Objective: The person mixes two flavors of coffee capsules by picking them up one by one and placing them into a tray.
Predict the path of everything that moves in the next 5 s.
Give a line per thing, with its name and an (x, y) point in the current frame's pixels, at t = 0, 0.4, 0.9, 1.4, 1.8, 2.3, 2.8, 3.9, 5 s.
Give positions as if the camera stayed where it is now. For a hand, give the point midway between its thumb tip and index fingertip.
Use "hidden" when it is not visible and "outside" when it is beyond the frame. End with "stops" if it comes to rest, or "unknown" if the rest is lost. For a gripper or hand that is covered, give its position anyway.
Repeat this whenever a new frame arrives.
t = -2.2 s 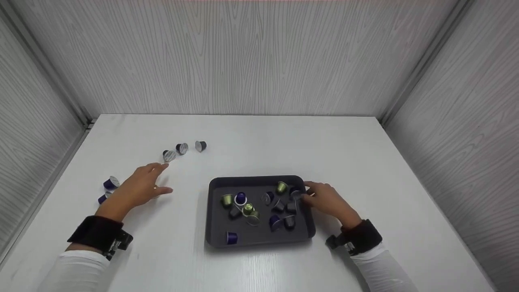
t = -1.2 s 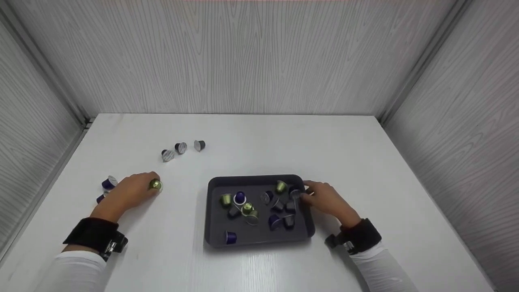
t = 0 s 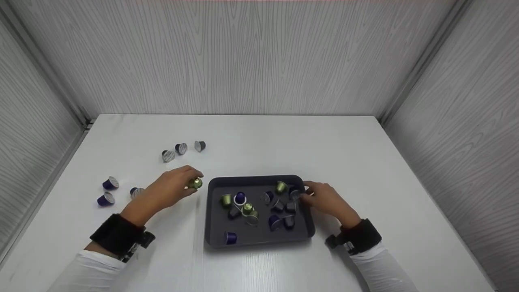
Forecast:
green coffee capsule: (195, 183) (210, 193) (223, 207) (227, 216) (225, 217) stops
purple coffee capsule: (135, 192) (135, 192) (135, 192) (135, 192) (135, 192) (135, 192) (135, 192) (139, 191) (160, 178)
left hand: (195, 181) (209, 192) (221, 205) (227, 212) (226, 209) (216, 194) (201, 180) (143, 183) (161, 173)

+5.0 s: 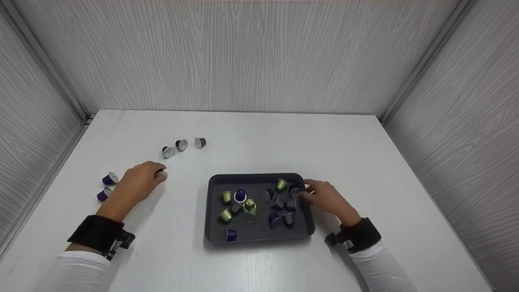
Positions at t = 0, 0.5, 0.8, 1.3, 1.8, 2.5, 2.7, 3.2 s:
purple coffee capsule: (161, 174) (185, 172) (200, 172) (223, 176) (242, 181) (254, 191) stops
left hand: (162, 169) (187, 166) (203, 167) (225, 172) (243, 178) (251, 186) (247, 182) (228, 165)

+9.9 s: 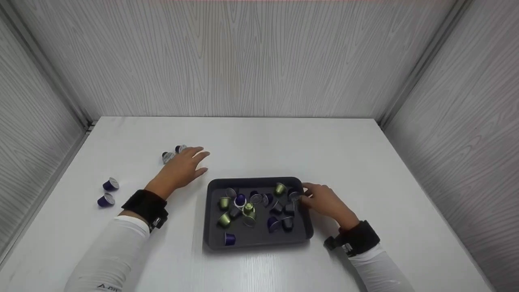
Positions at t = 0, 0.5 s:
left hand: (204, 157) (187, 152)

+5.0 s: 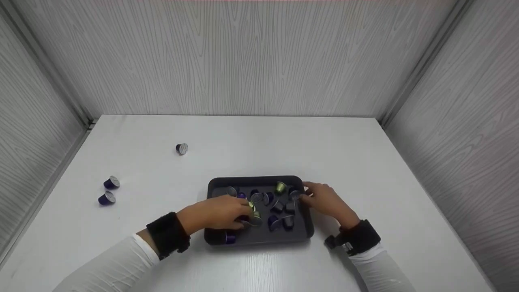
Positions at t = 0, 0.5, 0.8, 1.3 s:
left hand: (243, 219) (244, 205) (233, 182) (206, 155)

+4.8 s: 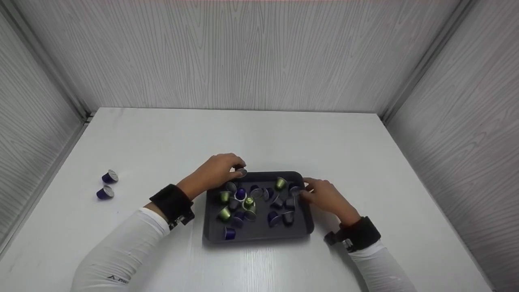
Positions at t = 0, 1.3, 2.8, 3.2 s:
purple coffee capsule: (241, 170) (244, 188) stops
purple coffee capsule: (109, 177) (109, 177) hidden (118, 171)
left hand: (241, 166) (236, 177) (127, 160) (118, 168)

